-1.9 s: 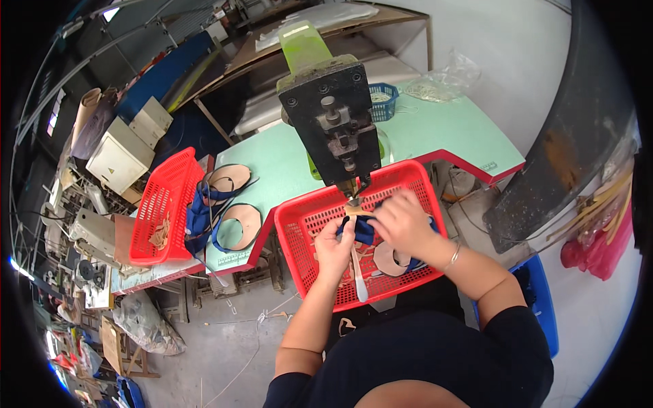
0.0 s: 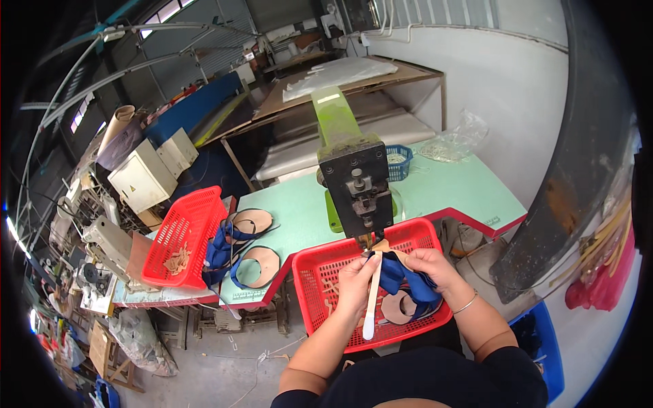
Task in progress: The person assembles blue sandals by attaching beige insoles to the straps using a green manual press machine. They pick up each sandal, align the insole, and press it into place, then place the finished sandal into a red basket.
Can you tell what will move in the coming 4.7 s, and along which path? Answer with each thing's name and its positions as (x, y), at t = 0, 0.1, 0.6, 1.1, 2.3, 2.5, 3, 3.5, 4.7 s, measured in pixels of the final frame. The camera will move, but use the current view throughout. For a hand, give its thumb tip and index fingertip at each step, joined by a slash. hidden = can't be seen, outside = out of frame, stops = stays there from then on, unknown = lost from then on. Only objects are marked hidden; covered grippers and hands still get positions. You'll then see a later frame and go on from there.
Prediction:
blue sandal upper with beige lining: (391, 265) (389, 264) (390, 261) (377, 266) (375, 286) (380, 293) (381, 292) (389, 261) (357, 285)
left hand: (376, 258)/(380, 261) (373, 256)/(378, 261) (362, 258)/(369, 262) (348, 260)/(354, 263) (366, 306)/(364, 297) (371, 301)/(371, 291) (377, 295)/(374, 289) (379, 260)/(384, 261) (360, 306)/(358, 298)
right hand: (407, 260)/(406, 268) (408, 255)/(404, 262) (395, 245)/(397, 251) (384, 254)/(384, 256) (390, 296)/(392, 287) (389, 296)/(391, 284) (389, 295)/(389, 283) (394, 251)/(398, 258) (378, 294)/(375, 284)

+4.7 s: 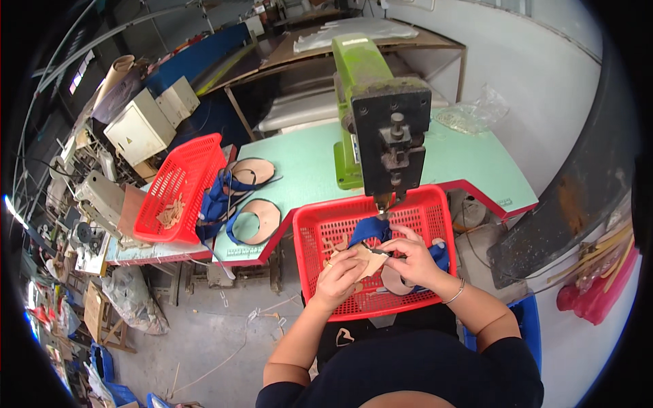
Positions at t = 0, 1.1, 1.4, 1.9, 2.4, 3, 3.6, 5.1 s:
blue sandal upper with beige lining: (367, 251) (457, 167) (467, 159) stops
blue sandal upper with beige lining: (410, 277) (410, 277) (423, 272) (422, 266) (387, 259) (382, 257) (391, 266) (385, 231)
left hand: (364, 273)/(364, 264) (388, 291)/(387, 285) (402, 298)/(397, 289) (417, 277)/(411, 273) (378, 281)/(375, 270) (375, 278)/(373, 261) (385, 264)/(381, 253) (356, 223)/(354, 233)
right hand: (385, 261)/(382, 250) (475, 157)/(458, 161) (469, 167)/(482, 170) (429, 251)/(433, 241) (402, 251)/(388, 258) (392, 278)/(391, 272) (398, 250)/(396, 250) (389, 209)/(387, 203)

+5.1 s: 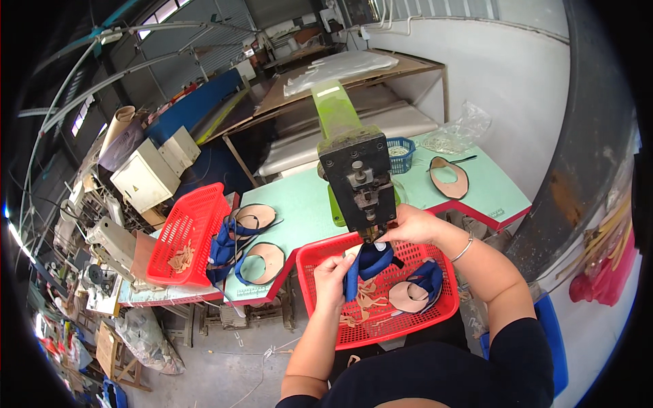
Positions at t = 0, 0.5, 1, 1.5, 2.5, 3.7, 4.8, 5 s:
blue sandal upper with beige lining: (367, 260) (351, 255) (352, 261) (366, 271) (393, 260) (385, 264) (380, 277) (377, 275)
left hand: (350, 256)/(350, 265) (348, 229)/(348, 235) (345, 238)/(348, 246) (344, 262)/(348, 269) (377, 252)/(379, 253) (372, 255)/(375, 255) (370, 278)/(371, 270) (373, 270)/(376, 270)
right hand: (378, 240)/(376, 235) (383, 243)/(384, 243) (381, 251)/(383, 251) (382, 255)/(380, 257) (391, 248)/(390, 240) (384, 247)/(377, 226) (386, 272)/(387, 261) (389, 282)/(383, 270)

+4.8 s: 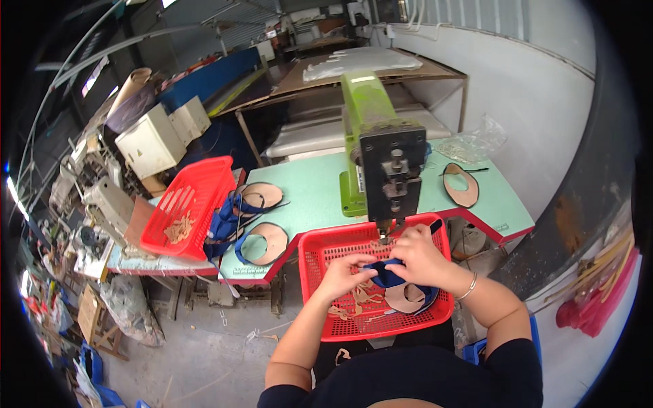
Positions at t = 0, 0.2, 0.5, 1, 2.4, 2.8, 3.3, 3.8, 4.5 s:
blue sandal upper with beige lining: (385, 272) (380, 270) (386, 263) (374, 272) (399, 255) (399, 248) (391, 249) (382, 254) (356, 280)
left hand: (374, 272)/(374, 265) (376, 265)/(378, 265) (375, 271)/(379, 272) (367, 272)/(369, 272) (386, 244)/(388, 253) (379, 246)/(382, 253) (369, 251)/(372, 251) (354, 257)/(359, 259) (348, 309)/(355, 302)
right hand: (391, 268)/(394, 256) (392, 278)/(388, 266) (388, 295)/(380, 279) (391, 276)/(390, 267) (418, 251)/(411, 249) (412, 234)/(410, 236) (404, 242)/(403, 240) (390, 245)/(396, 238) (373, 302)/(371, 272)

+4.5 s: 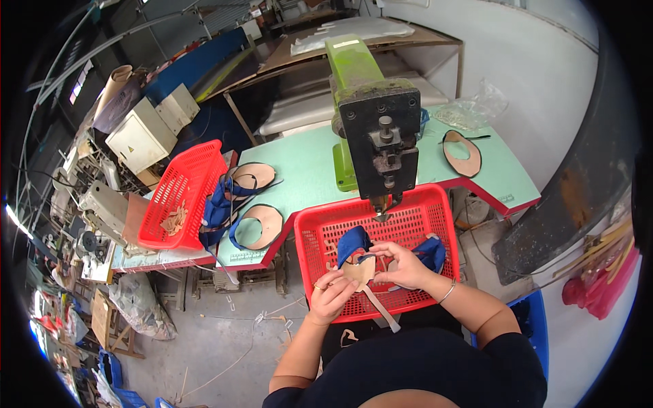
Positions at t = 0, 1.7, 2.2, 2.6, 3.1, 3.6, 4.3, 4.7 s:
blue sandal upper with beige lining: (356, 259) (396, 230) (361, 243) (370, 259) (370, 267) (247, 207) (268, 205) (268, 205)
blue sandal upper with beige lining: (424, 260) (424, 260) (424, 260) (424, 260) (424, 260) (410, 270) (393, 269) (396, 255)
left hand: (350, 290)/(356, 282) (388, 218)/(385, 226) (358, 269)/(359, 260) (350, 266)/(343, 255) (341, 255)/(344, 245) (236, 225)/(226, 217) (402, 268)/(402, 263) (392, 275)/(389, 274)
right hand: (375, 281)/(372, 249) (406, 225)/(406, 226) (385, 253)/(376, 246) (378, 256)/(372, 253) (379, 255)/(366, 258) (425, 272)/(428, 245) (404, 267)/(414, 241) (405, 247)/(418, 230)

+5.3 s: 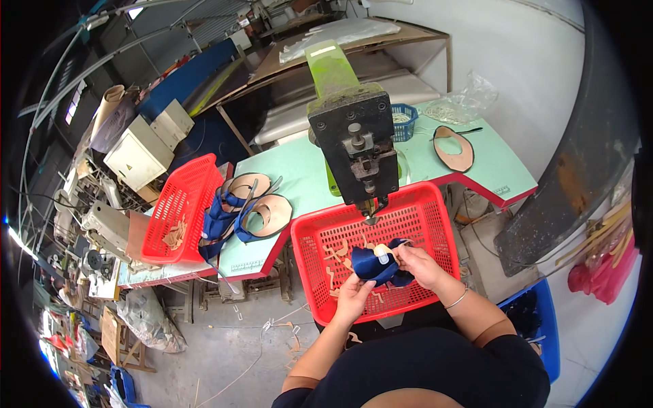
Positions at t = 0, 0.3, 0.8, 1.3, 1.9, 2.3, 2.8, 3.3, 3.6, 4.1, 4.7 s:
blue sandal upper with beige lining: (377, 264) (377, 269) (393, 265) (396, 265) (392, 236) (390, 234) (368, 238) (343, 233) (335, 233) (353, 248) (364, 252)
left hand: (374, 282)/(372, 267) (377, 286)/(369, 269) (383, 276)/(382, 271) (390, 271)/(381, 255) (385, 233)/(380, 234) (380, 228)/(379, 233) (355, 234)/(356, 240) (346, 207)/(345, 214) (344, 200)/(346, 205) (342, 232)/(344, 238) (344, 243)/(349, 249)
right hand: (401, 247)/(385, 257) (386, 264)/(383, 264) (395, 256)/(397, 255) (397, 252)/(396, 254) (410, 212)/(406, 217) (403, 203)/(402, 207) (380, 211)/(378, 206) (382, 215)/(382, 215) (380, 218)/(381, 221) (378, 237)/(376, 241) (380, 232)/(379, 238)

